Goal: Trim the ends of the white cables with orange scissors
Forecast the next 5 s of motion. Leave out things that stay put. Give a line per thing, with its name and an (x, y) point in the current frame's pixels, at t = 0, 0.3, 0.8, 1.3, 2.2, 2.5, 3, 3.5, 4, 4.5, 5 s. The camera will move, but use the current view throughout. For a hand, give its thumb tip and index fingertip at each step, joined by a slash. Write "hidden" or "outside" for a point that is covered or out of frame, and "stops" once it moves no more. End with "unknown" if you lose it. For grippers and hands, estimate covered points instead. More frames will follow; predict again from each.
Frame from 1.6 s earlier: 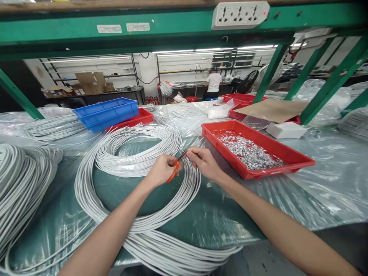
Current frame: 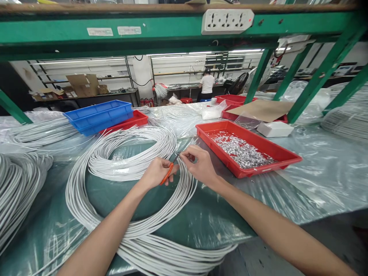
left hand: (182, 167)/(173, 177) (179, 159)/(172, 168) (177, 165)/(172, 173) (181, 166)/(172, 174) (182, 166)/(173, 176) (182, 165)/(172, 175) (182, 167)/(172, 175) (178, 166)/(167, 174) (180, 166)/(168, 175) (184, 166)/(173, 176) (179, 167)/(171, 175)

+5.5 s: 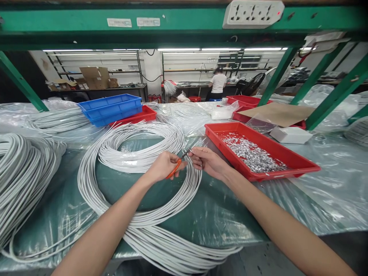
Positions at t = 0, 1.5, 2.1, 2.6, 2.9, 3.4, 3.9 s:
orange scissors: (178, 163) (171, 157) (177, 158) (177, 157) (176, 156) (174, 156) (180, 163)
left hand: (189, 164)/(177, 172) (186, 152)/(182, 158) (186, 158)/(181, 163) (186, 157)/(179, 163) (189, 155)/(182, 159) (187, 154)/(182, 160) (181, 166)/(177, 169)

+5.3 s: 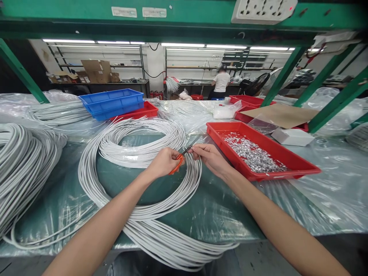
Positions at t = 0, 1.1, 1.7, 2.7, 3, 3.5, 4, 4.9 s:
orange scissors: (180, 159) (176, 152) (180, 153) (182, 165) (183, 165) (179, 163) (173, 155) (170, 151)
white cable: (196, 153) (192, 154) (195, 157) (206, 174) (205, 175) (203, 174) (200, 164) (203, 154)
left hand: (184, 163)/(179, 168) (189, 151)/(185, 153) (187, 155)/(182, 158) (185, 170)/(182, 173) (183, 172)/(178, 172) (182, 168)/(180, 170) (183, 158)/(179, 162) (180, 150)/(175, 155)
right hand: (192, 147)/(190, 153) (187, 151)/(187, 156) (188, 151)/(188, 157) (188, 165)/(188, 173) (186, 168)/(185, 174) (186, 166)/(185, 170) (188, 155)/(189, 160) (198, 141)/(198, 145)

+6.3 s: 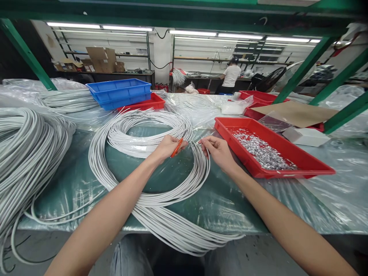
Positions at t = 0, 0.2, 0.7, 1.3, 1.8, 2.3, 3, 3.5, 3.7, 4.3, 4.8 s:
orange scissors: (179, 146) (179, 146) (182, 147) (182, 149) (181, 150) (182, 149) (176, 137) (184, 142) (186, 143) (187, 149) (188, 149)
white cable: (207, 152) (207, 152) (310, 248) (245, 256) hidden hidden hidden hidden hidden hidden hidden
white cable: hidden hidden hidden hidden hidden hidden (193, 150) (199, 148) (200, 147) (207, 145) (207, 145)
left hand: (188, 145)/(181, 151) (187, 145)/(182, 151) (187, 147)/(184, 152) (192, 152)/(187, 155) (192, 151)/(187, 155) (189, 148)/(184, 153) (188, 134)/(182, 140) (197, 137)/(190, 143) (198, 140)/(191, 145) (187, 150)/(180, 152) (189, 151)/(183, 155)
right hand: (201, 139)/(200, 144) (202, 138)/(202, 143) (295, 205)/(295, 217) (247, 239)/(242, 247) (240, 245)/(246, 264) (201, 168)/(217, 170) (190, 140)/(190, 149) (196, 142)/(197, 152) (197, 140)/(196, 150) (204, 135)/(200, 142) (204, 138)/(202, 147)

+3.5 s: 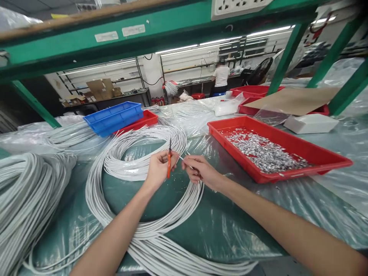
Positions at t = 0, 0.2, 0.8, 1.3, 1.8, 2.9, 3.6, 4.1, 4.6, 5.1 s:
orange scissors: (170, 160) (172, 160) (177, 165) (177, 165) (177, 168) (174, 170) (174, 170) (175, 172) (178, 172) (174, 171)
white cable: (186, 163) (187, 162) (193, 159) stops
left hand: (182, 154)/(177, 160) (183, 156)/(178, 161) (177, 166)/(170, 171) (178, 167)/(173, 173) (181, 167)/(173, 174) (186, 169)/(175, 176) (184, 170)/(176, 177) (190, 169)/(183, 178) (192, 168)/(183, 178) (189, 168)/(181, 176)
right hand: (182, 158)/(185, 168) (182, 156)/(185, 165) (188, 150)/(188, 157) (187, 154)/(190, 162) (187, 155)/(185, 163) (185, 156)/(185, 162) (185, 155)/(186, 163) (190, 154)/(185, 158) (188, 153)/(189, 161) (187, 152)/(186, 160)

